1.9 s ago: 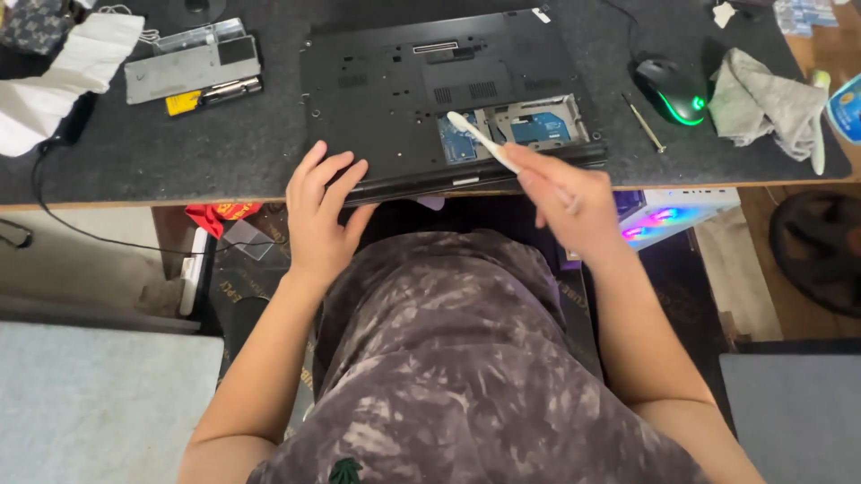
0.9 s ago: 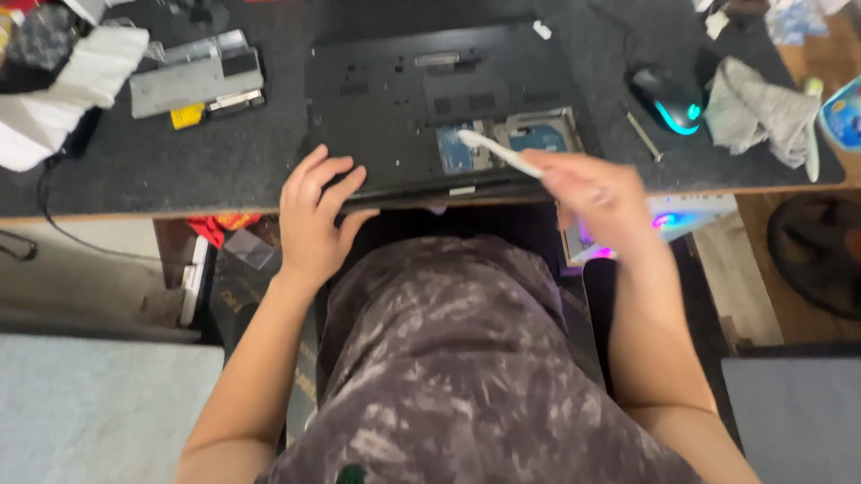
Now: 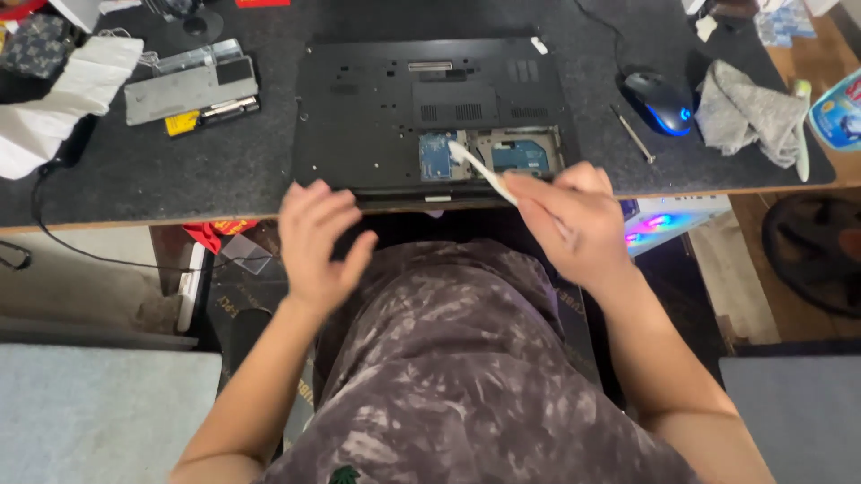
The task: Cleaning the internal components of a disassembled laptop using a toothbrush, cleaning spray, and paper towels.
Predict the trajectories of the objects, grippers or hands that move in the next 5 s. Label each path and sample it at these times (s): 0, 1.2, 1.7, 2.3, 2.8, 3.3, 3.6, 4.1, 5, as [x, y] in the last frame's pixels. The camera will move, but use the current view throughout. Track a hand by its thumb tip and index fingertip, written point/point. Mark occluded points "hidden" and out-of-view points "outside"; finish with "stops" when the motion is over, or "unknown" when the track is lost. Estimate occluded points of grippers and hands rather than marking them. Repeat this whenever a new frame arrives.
white toothbrush: [511, 196] [426, 222] [406, 221] [423, 223] [405, 205] [421, 225] [429, 231] [422, 242] [438, 226]
left hand: [379, 233]/[363, 212] [434, 241]/[434, 228] [425, 237]/[421, 238] [437, 241]/[432, 240] [428, 233]/[421, 233] [446, 267]/[427, 235] [439, 259]/[431, 255] [432, 254]/[431, 243] [442, 242]/[441, 236]
right hand: [524, 196]/[509, 181] [631, 94]/[653, 59] [644, 101]/[666, 69] [636, 103]/[649, 70] stops

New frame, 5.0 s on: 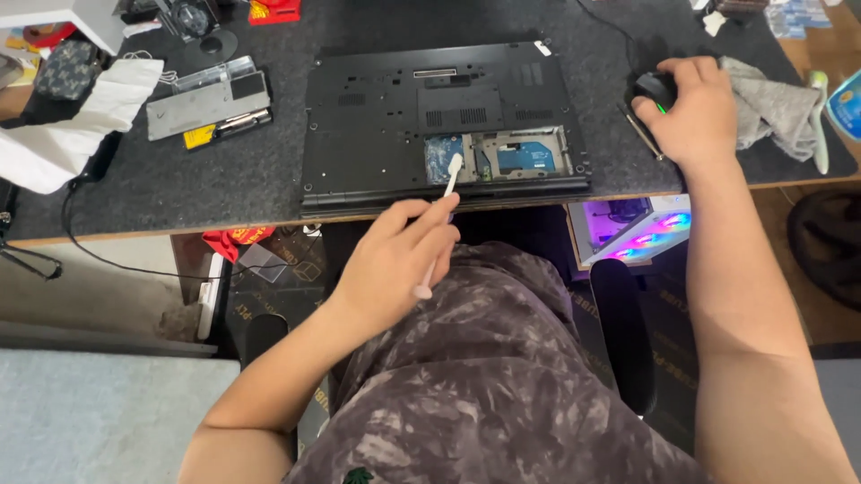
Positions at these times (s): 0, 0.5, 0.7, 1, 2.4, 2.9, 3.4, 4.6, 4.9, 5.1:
white toothbrush: [440, 226] [422, 203] [417, 209] [419, 205] [433, 216] [440, 240] [441, 221] [441, 215] [431, 208] [444, 226]
left hand: [444, 241]/[443, 236] [428, 227]/[432, 226] [430, 232]/[434, 223] [437, 228]/[438, 222] [442, 238]/[443, 235] [446, 255]/[449, 247] [448, 238]/[450, 231] [443, 239]/[437, 253] [442, 237]/[447, 229] [445, 238]/[449, 238]
right hand: [642, 101]/[660, 67] [643, 102]/[666, 73] [642, 102]/[667, 65] [640, 102]/[663, 65] [636, 99]/[650, 66] [636, 99]/[651, 64] [635, 100]/[650, 65] [623, 106]/[641, 65] stops

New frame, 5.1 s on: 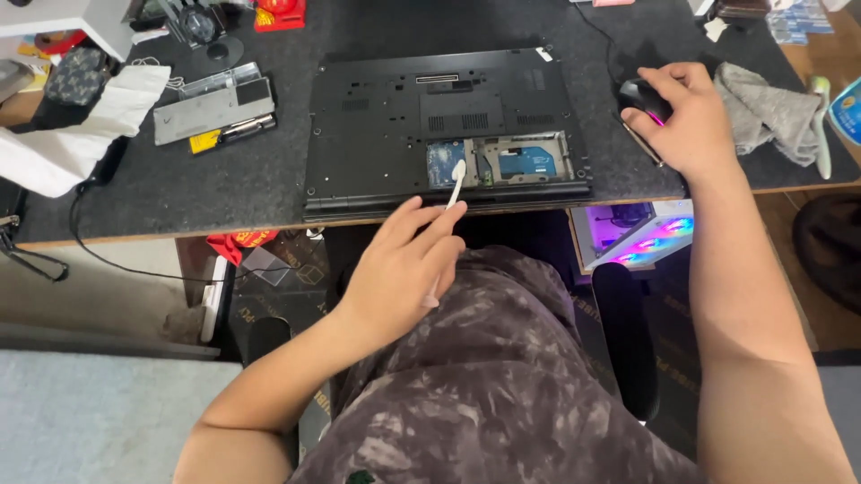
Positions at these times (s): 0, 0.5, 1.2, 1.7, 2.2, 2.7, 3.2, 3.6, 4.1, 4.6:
white toothbrush: [445, 231] [445, 227] [427, 207] [438, 235] [427, 234] [413, 205] [427, 215] [418, 207] [429, 218] [426, 219]
left hand: [447, 243]/[451, 243] [448, 241]/[456, 223] [443, 223]/[445, 219] [440, 250]/[433, 253] [428, 246]/[434, 240] [428, 223]/[433, 208] [410, 254]/[430, 242] [420, 228]/[425, 227] [426, 237]/[430, 235] [435, 229]/[436, 211]
right hand: [630, 112]/[642, 73] [628, 114]/[641, 75] [627, 112]/[638, 75] [630, 111]/[642, 74] [628, 111]/[640, 74] [628, 110]/[636, 78] [626, 112]/[631, 85] [625, 113]/[631, 86] [624, 114]/[630, 86] [645, 104]/[646, 80]

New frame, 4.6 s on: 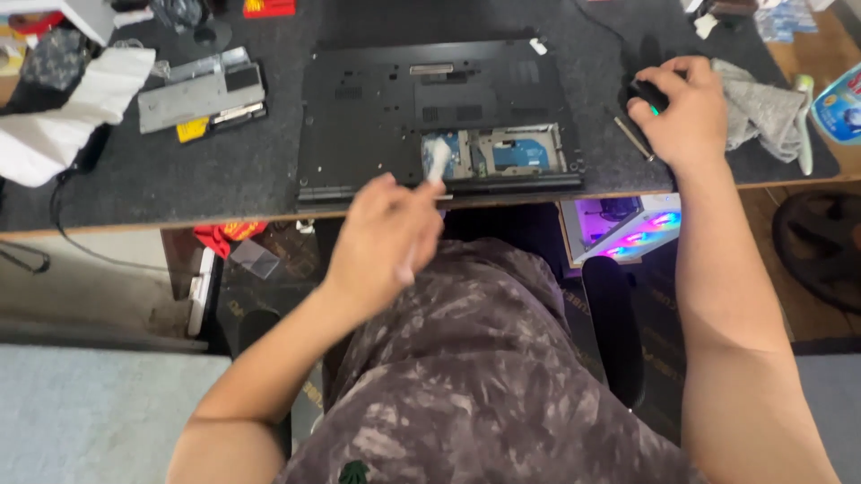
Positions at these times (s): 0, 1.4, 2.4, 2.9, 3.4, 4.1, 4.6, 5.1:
white toothbrush: [422, 211] [442, 219] [457, 196] [503, 177] [529, 131] [533, 139] [524, 143] [519, 175]
left hand: [431, 222]/[432, 204] [454, 227]/[453, 207] [457, 215]/[446, 163] [366, 199]/[327, 147] [367, 199]/[327, 154] [366, 198]/[327, 155] [396, 237]/[362, 189] [408, 238]/[390, 207]
right hand: [637, 100]/[638, 76] [632, 100]/[647, 59] [448, 240]/[444, 200] [520, 182]/[515, 177] [548, 133]/[545, 125] [559, 134]/[548, 129] [538, 157]/[526, 137] [519, 181]/[513, 173]

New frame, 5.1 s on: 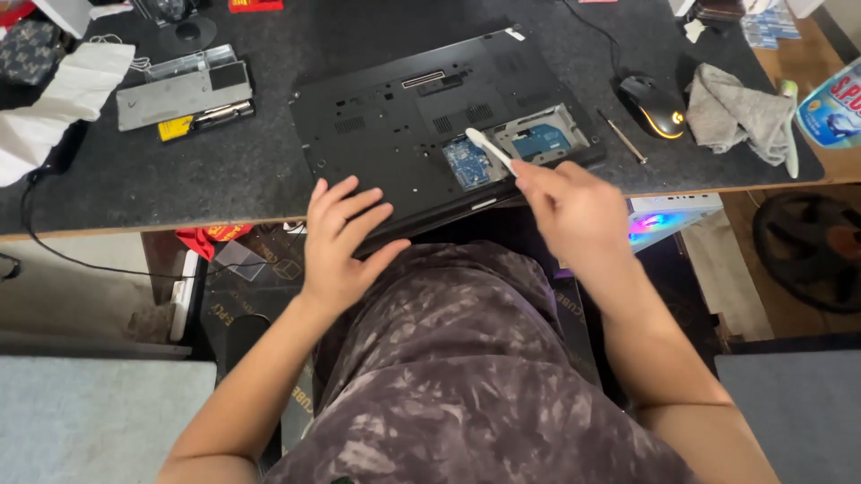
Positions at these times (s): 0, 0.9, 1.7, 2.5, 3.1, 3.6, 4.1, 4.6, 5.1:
white toothbrush: [522, 176] [550, 194] [542, 168] [535, 129] [530, 128] [529, 136] [546, 162] [518, 176] [527, 185]
left hand: [409, 238]/[392, 206] [425, 249]/[428, 239] [420, 251]/[419, 233] [340, 209]/[334, 179] [353, 209]/[332, 178] [361, 208]/[331, 174] [359, 208]/[331, 174] [360, 213]/[335, 183] [352, 210]/[339, 185]
right hand: [522, 182]/[516, 174] [558, 199]/[540, 188] [546, 169]/[537, 159] [538, 124]/[518, 119] [547, 120]/[517, 125] [534, 140]/[518, 134] [552, 162]/[536, 155] [519, 187]/[506, 176] [532, 198]/[523, 194]

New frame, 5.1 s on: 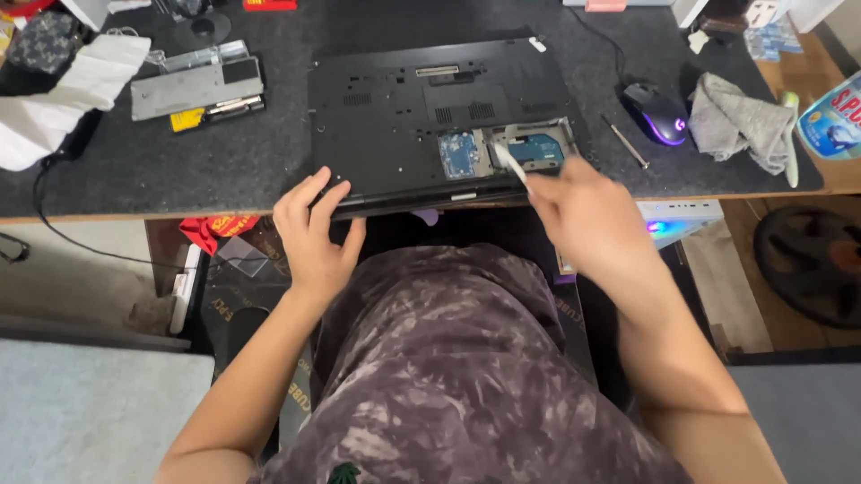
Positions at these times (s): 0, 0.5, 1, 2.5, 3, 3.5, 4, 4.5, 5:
white toothbrush: [531, 188] [543, 193] [540, 172] [577, 180] [699, 153] [600, 181] [558, 176] [536, 199] [582, 235]
black laptop: [445, 124] [446, 122] [447, 121] [449, 119] [441, 121] [446, 124] [444, 127] [438, 140] [436, 140]
left hand: [359, 209]/[347, 184] [353, 210]/[348, 185] [353, 210]/[349, 185] [366, 211]/[347, 185] [325, 178]/[321, 156] [497, 212]/[486, 190] [499, 231]/[480, 198] [419, 235]/[400, 183] [410, 215]/[375, 172]
right hand: [536, 200]/[528, 197] [544, 197]/[534, 193] [545, 183]/[533, 183] [595, 210]/[580, 166] [665, 287]/[693, 159] [628, 239]/[590, 200] [557, 178]/[553, 173] [549, 208]/[538, 202] [577, 238]/[564, 234]

